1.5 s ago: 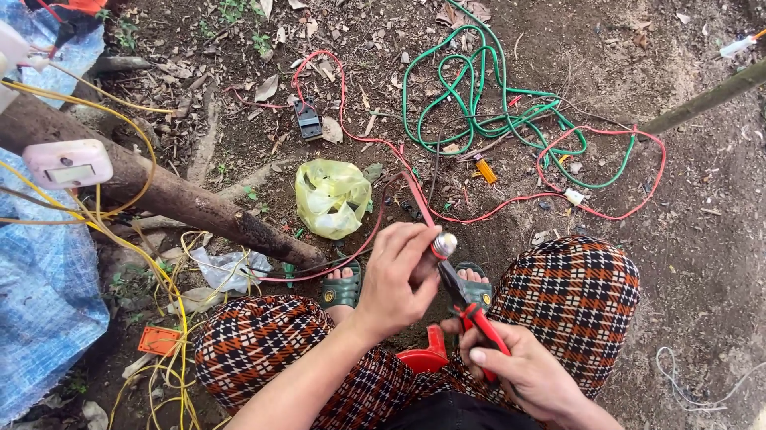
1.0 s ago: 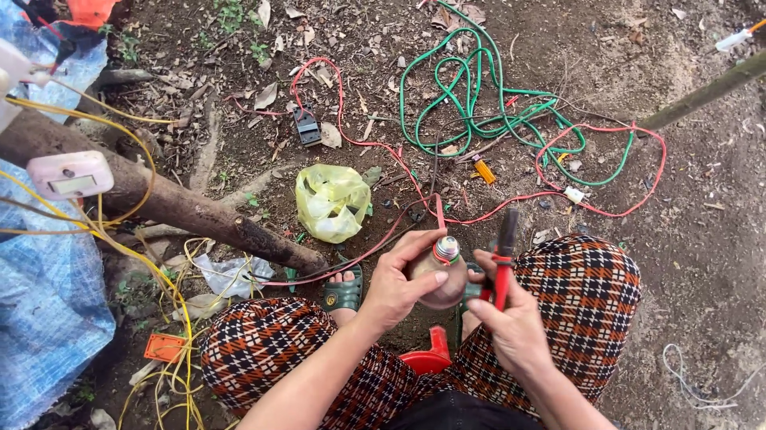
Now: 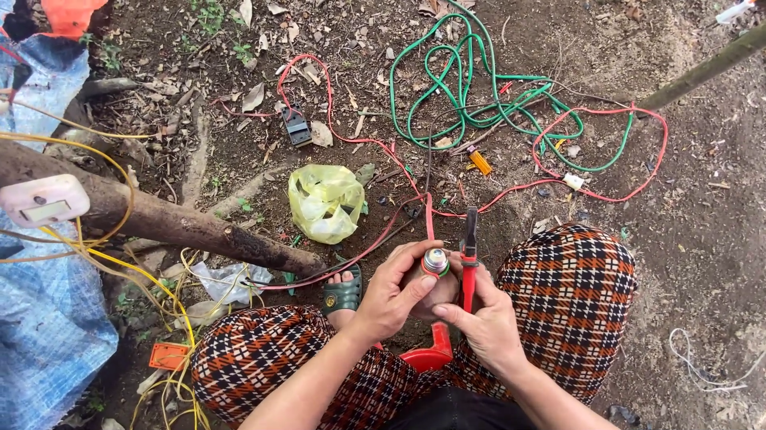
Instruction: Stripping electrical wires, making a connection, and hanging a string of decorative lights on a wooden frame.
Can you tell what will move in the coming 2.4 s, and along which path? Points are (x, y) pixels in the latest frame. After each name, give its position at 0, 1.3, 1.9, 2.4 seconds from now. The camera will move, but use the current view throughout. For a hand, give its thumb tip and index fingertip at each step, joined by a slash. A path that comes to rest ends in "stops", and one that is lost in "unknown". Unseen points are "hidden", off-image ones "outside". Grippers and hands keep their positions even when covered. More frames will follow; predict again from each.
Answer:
red-handled pliers: (469, 260) (398, 220) (356, 195) (356, 195)
light bulb: (434, 282) (302, 306) (243, 362) outside
pink and dark electrical cord: (430, 216) (339, 212) (294, 280) (375, 234)
left hand: (432, 277)/(440, 245) (278, 316)/(309, 287) (128, 397)/(195, 404) outside/(184, 362)
right hand: (435, 309)/(445, 260) (393, 244)/(411, 243) (335, 221)/(323, 229) (519, 78)/(510, 54)

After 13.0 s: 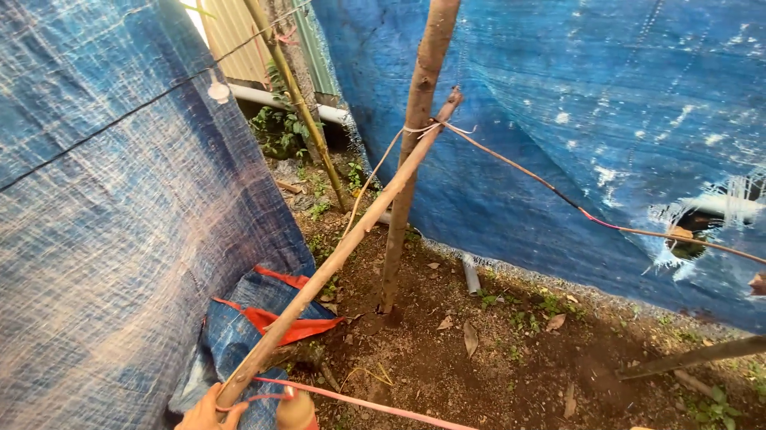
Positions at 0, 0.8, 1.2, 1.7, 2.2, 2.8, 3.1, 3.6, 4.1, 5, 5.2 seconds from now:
light bulb: (296, 411) (264, 394) hidden hidden hidden hidden hidden hidden hidden hidden hidden
pink and dark electrical cord: (371, 406) (433, 416) (516, 407) (476, 236) (490, 128) (438, 111) (431, 123) (457, 153) (460, 159) (679, 288) outside
left hand: (248, 402)/(221, 383) (228, 417)/(200, 399) (413, 419)/(408, 402) (389, 238)/(389, 225) (367, 213)/(363, 212) (378, 214)/(376, 212) (380, 210)/(381, 213) (394, 197)/(391, 197) (415, 161)/(413, 166) (617, 273)/(614, 268) (671, 281)/(662, 281)
right hand: (286, 392)/(285, 403) outside (703, 410)/(687, 393) outside/(757, 315) (586, 136)/(576, 120) (482, 91)/(466, 84) (467, 107)/(454, 107) (480, 164)/(473, 167) (490, 171)/(485, 169) (746, 364)/(727, 351) outside

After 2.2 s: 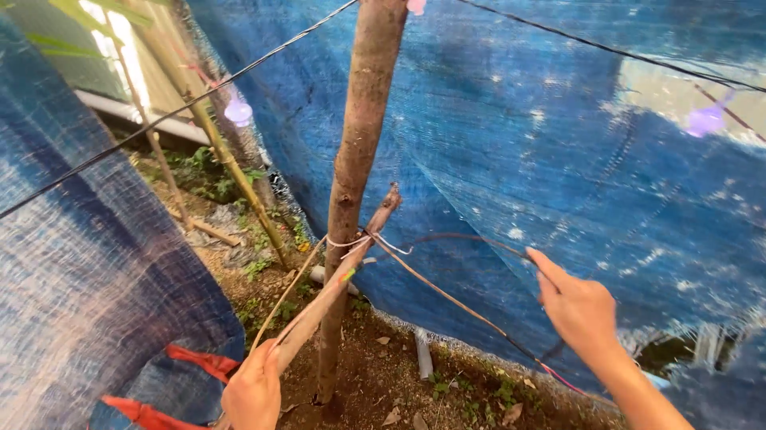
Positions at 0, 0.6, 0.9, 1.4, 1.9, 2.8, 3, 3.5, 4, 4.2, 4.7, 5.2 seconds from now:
pink and dark electrical cord: (437, 236) (383, 196) (376, 207) (404, 246) (407, 255) outside outside outside outside outside outside outside
left hand: (274, 352)/(274, 343) (294, 344)/(294, 338) (295, 342)/(298, 340) (315, 323)/(313, 320) (347, 270)/(345, 275) outside outside outside outside outside outside outside
right hand: (544, 277)/(534, 254) (432, 185)/(415, 172) (417, 194)/(403, 190) (430, 260)/(423, 260) (438, 280)/(434, 273) outside outside outside outside outside outside outside

